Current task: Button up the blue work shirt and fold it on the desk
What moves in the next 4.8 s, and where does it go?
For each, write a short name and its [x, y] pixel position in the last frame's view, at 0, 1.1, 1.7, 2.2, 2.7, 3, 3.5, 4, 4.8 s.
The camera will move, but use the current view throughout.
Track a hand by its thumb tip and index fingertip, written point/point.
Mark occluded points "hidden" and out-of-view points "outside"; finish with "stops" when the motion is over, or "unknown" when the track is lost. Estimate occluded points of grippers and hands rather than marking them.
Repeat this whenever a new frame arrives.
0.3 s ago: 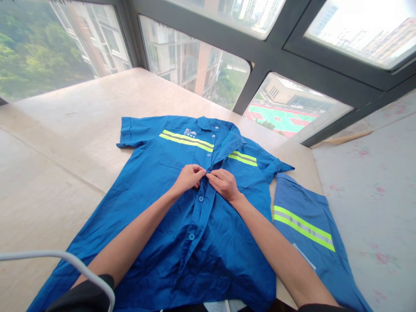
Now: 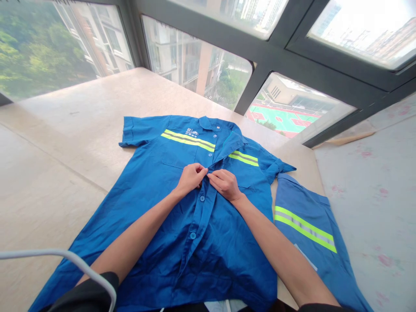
blue work shirt with reflective stripes: [202, 198] [202, 197] [201, 196] [199, 193] [199, 193] [201, 190] stops
left hand: [208, 170]/[206, 174] [205, 173]/[208, 171] [202, 181]/[207, 171] unknown
right hand: [210, 177]/[207, 178] [208, 175]/[206, 174] [216, 166]/[216, 161] [221, 162]/[220, 156] [222, 162]/[220, 159] [224, 155]/[222, 161] [221, 157]/[223, 156] [226, 136]/[225, 132] [215, 153]/[213, 154]

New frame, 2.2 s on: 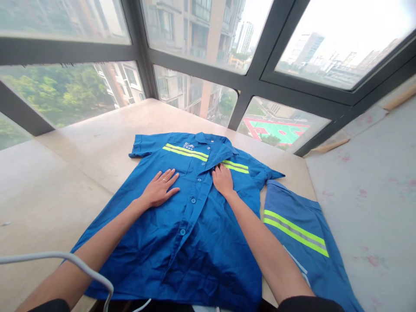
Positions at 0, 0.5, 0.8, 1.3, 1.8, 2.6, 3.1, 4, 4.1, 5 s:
blue work shirt with reflective stripes: [195, 200] [194, 199] [196, 196] [197, 194] stops
right hand: [214, 171]/[214, 166] [215, 171]/[214, 169] [216, 164]/[216, 170] [215, 167]/[217, 166] [217, 148]/[218, 145] [210, 163]/[207, 164] stops

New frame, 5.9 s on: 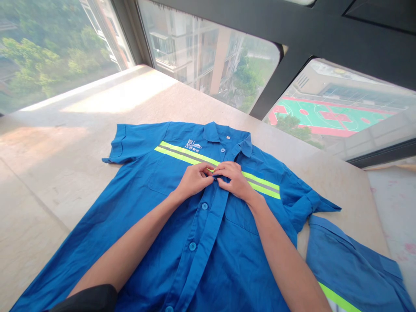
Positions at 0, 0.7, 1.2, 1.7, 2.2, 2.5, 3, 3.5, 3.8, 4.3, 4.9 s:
left hand: [210, 179]/[215, 170] [210, 179]/[215, 170] [210, 181]/[219, 170] [210, 181]/[217, 173] [214, 178]/[217, 175] [216, 177]/[215, 175] [214, 175]/[214, 172] [214, 174]/[214, 170] [217, 173]/[215, 167] [213, 172]/[212, 167] [214, 174]/[213, 168]
right hand: [218, 178]/[212, 176] [218, 178]/[214, 174] [218, 176]/[216, 175] [219, 175]/[218, 175] [219, 174]/[219, 174] [219, 173]/[219, 174] [214, 179]/[215, 180] [215, 179]/[212, 183] [214, 178]/[213, 184] [212, 181]/[211, 186] [216, 177]/[213, 175]

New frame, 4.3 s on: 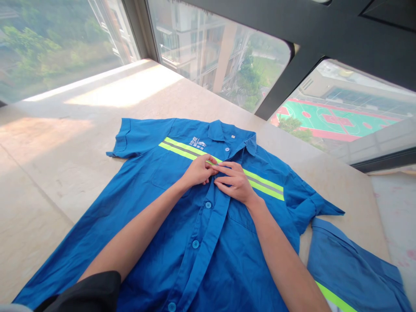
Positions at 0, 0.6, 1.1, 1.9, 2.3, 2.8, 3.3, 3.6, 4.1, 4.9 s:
left hand: [217, 170]/[217, 166] [218, 173]/[218, 167] [217, 180]/[218, 168] [219, 176]/[219, 167] [216, 175]/[215, 166] [216, 175]/[214, 165] [218, 171]/[215, 164] [218, 173]/[216, 163] [219, 171]/[222, 165] [224, 168]/[227, 161]
right hand: [217, 180]/[215, 184] [221, 176]/[217, 173] [221, 174]/[218, 177] [222, 177]/[218, 178] [218, 180]/[216, 178] [217, 180]/[214, 178] [219, 180]/[219, 180] [220, 176]/[219, 176] [229, 167]/[232, 157] [239, 162]/[241, 152]

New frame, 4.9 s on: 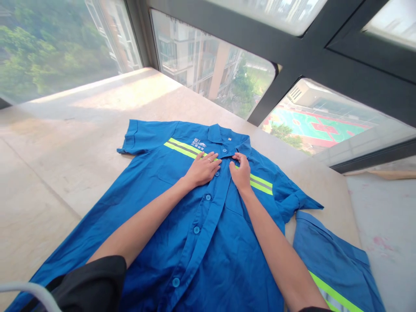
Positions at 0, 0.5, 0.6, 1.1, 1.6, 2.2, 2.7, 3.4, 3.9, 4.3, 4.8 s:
left hand: [219, 167]/[222, 162] [212, 172]/[214, 160] [213, 172]/[213, 160] [219, 154]/[220, 152] [222, 153]/[223, 150] [223, 148]/[224, 152] [224, 147]/[224, 150] [224, 149]/[226, 151] [222, 154]/[227, 153] stops
right hand: [232, 162]/[234, 154] [230, 164]/[231, 154] [230, 164]/[231, 153] [231, 164]/[232, 151] [233, 152]/[228, 151] [227, 150]/[224, 152] [228, 150]/[225, 150] [228, 151]/[225, 152] [227, 151]/[226, 151] [228, 152]/[226, 151] [230, 151]/[228, 149]

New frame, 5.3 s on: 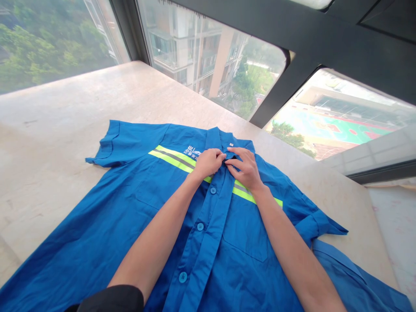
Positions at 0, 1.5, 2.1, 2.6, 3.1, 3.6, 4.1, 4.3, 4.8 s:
blue work shirt with reflective stripes: [194, 247] [194, 247] [194, 246] [195, 247] [194, 246] [194, 247] [195, 247] [196, 245] [185, 252]
left hand: [225, 155]/[223, 162] [222, 158]/[223, 162] [223, 158]/[224, 162] [221, 157]/[223, 152] [221, 158]/[225, 157] [226, 160]/[224, 161] [227, 168]/[224, 160] [221, 167]/[223, 157] [199, 226]/[212, 208]
right hand: [229, 163]/[225, 165] [229, 161]/[224, 157] [230, 161]/[224, 159] [229, 162]/[225, 160] [233, 159]/[230, 150] [230, 161]/[228, 162] [229, 159]/[225, 151] stops

